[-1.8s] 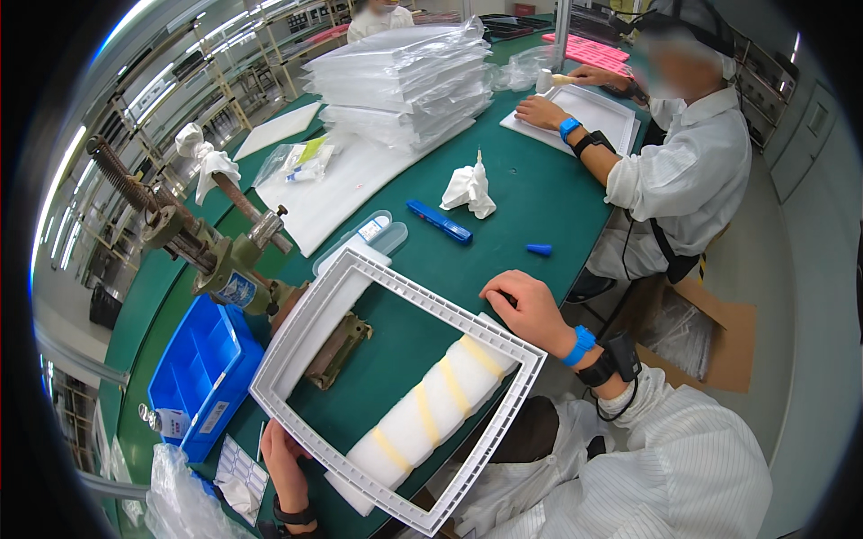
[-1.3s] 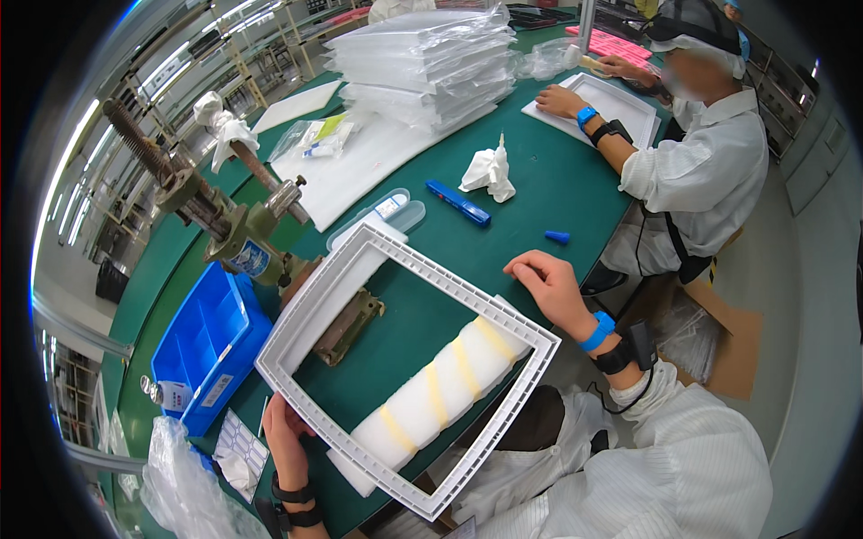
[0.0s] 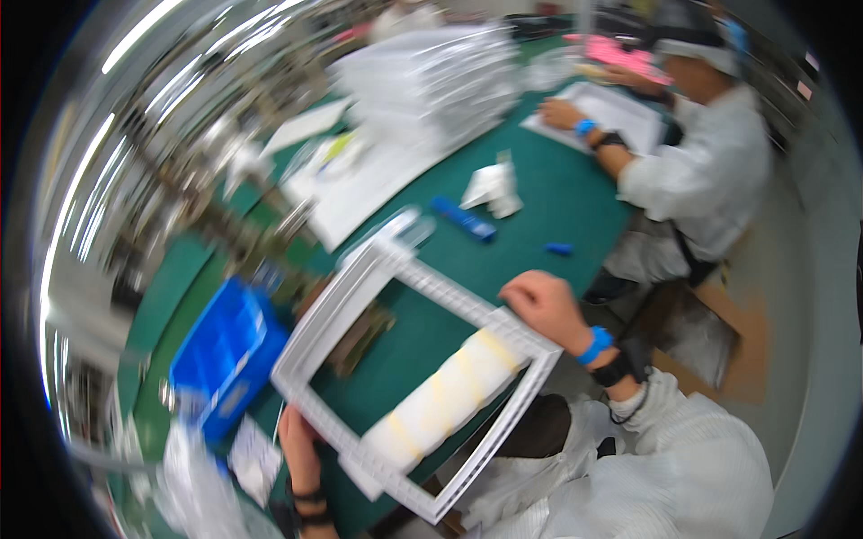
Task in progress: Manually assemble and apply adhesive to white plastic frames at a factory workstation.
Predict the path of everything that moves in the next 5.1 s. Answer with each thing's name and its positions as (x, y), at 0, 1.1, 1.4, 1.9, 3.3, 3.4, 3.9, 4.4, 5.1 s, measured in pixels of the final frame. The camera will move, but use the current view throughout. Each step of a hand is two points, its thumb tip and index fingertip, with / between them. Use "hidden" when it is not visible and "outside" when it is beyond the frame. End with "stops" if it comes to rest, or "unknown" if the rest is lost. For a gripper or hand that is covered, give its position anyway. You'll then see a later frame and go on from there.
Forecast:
white rectangular plastic frame: (418, 375) (418, 375) (418, 375) (418, 375) (425, 391) (427, 389) (431, 395) (430, 396) (421, 380)
translucent glue bottle with needle tip: (506, 178) (506, 178) (498, 179) (518, 221) (548, 432) (546, 433) (540, 437) (541, 435) (560, 393)
left hand: (291, 399)/(309, 405) (271, 402)/(281, 395) (275, 403)/(286, 394) (276, 400)/(290, 390) (293, 399)/(312, 386) (291, 400)/(309, 386) (290, 401)/(309, 386) (288, 400)/(308, 386) (295, 405)/(310, 392)
right hand: (514, 291)/(511, 293) (528, 191)/(535, 171) (499, 188)/(501, 173) (551, 203)/(528, 196) (589, 428)/(582, 394) (590, 426)/(583, 392) (599, 435)/(576, 403) (597, 436)/(576, 403) (594, 394)/(579, 370)

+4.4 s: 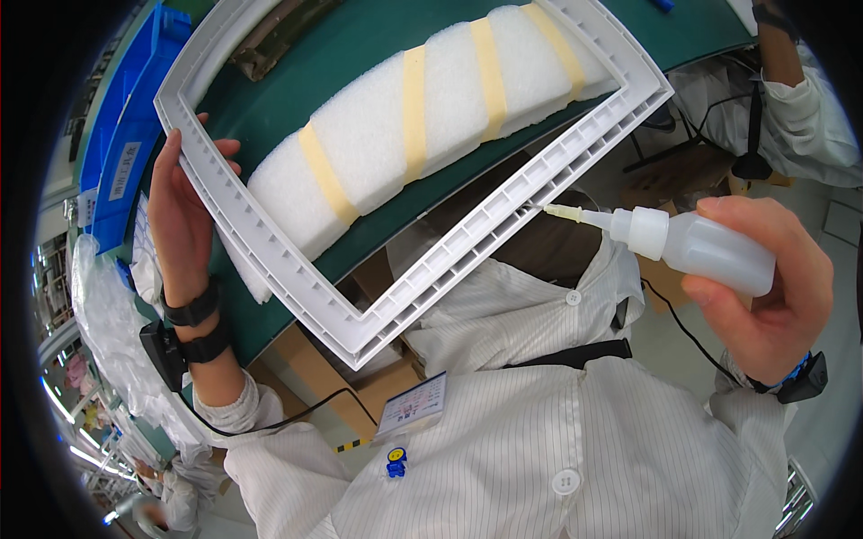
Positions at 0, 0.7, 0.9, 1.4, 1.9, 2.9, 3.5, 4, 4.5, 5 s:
white rectangular plastic frame: (402, 121) (394, 95) (394, 96) (383, 127) (376, 108) (359, 121) (359, 124) (360, 125) (367, 120) (380, 94)
translucent glue bottle with needle tip: (699, 247) (696, 183) (724, 71) outside outside outside outside outside outside outside
left hand: (172, 140)/(211, 113) (177, 144)/(212, 122) (178, 147)/(208, 126) (171, 182)/(193, 161) (172, 185)/(200, 167) (163, 192)/(188, 174) (162, 189)/(189, 174) (161, 191)/(189, 174) (163, 189)/(191, 174) (194, 151)/(216, 127)
right hand: (704, 293)/(711, 211) (705, 213)/(684, 162) (743, 105)/(707, 69) outside outside outside (671, 9)/outside (668, 16)/outside (667, 8)/outside outside

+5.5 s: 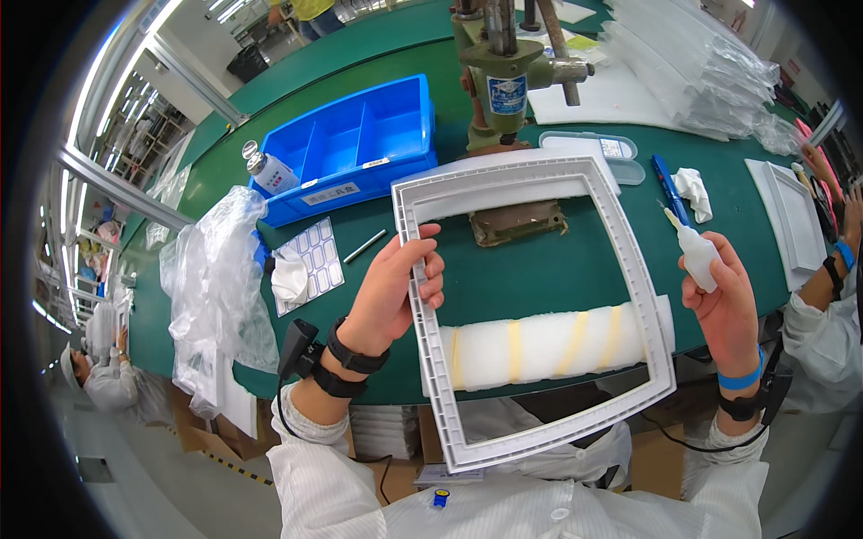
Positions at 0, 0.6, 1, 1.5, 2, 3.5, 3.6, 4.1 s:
white rectangular plastic frame: (534, 305) (530, 383) (535, 377) (524, 376) (526, 374) (525, 374) (525, 373) hidden
translucent glue bottle with needle tip: (697, 255) (686, 319) (693, 336) (690, 330) (695, 326) stops
left hand: (428, 241)/(440, 230) (438, 375)/(441, 336) (445, 407)/(442, 370) (443, 408)/(442, 374) (444, 407)/(435, 370) stops
right hand: (719, 258)/(698, 238) (704, 324)/(688, 299) (707, 342)/(695, 311) (703, 333)/(688, 307) (706, 328)/(693, 301) (708, 351)/(708, 303) stops

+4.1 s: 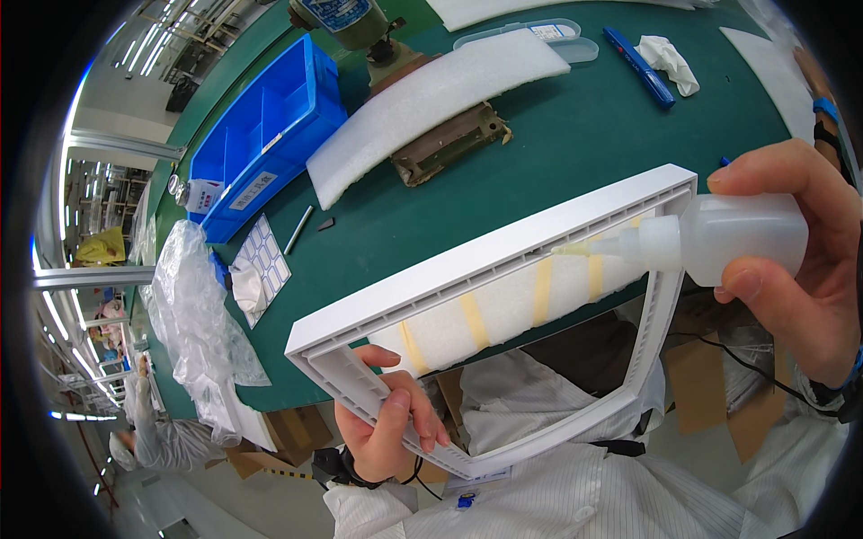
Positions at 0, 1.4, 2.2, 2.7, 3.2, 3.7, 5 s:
white rectangular plastic frame: hidden (536, 233) (490, 219) (490, 219) (490, 219) (487, 224) (483, 220)
translucent glue bottle with needle tip: (725, 240) (708, 170) (509, 245) (356, 265) (340, 351) stops
right hand: (742, 275)/(726, 187) (745, 197)/(686, 128) (524, 260)/(504, 219) (374, 294)/(357, 243) (481, 357)/(440, 320) (481, 374)/(441, 355) (485, 377)/(438, 354)

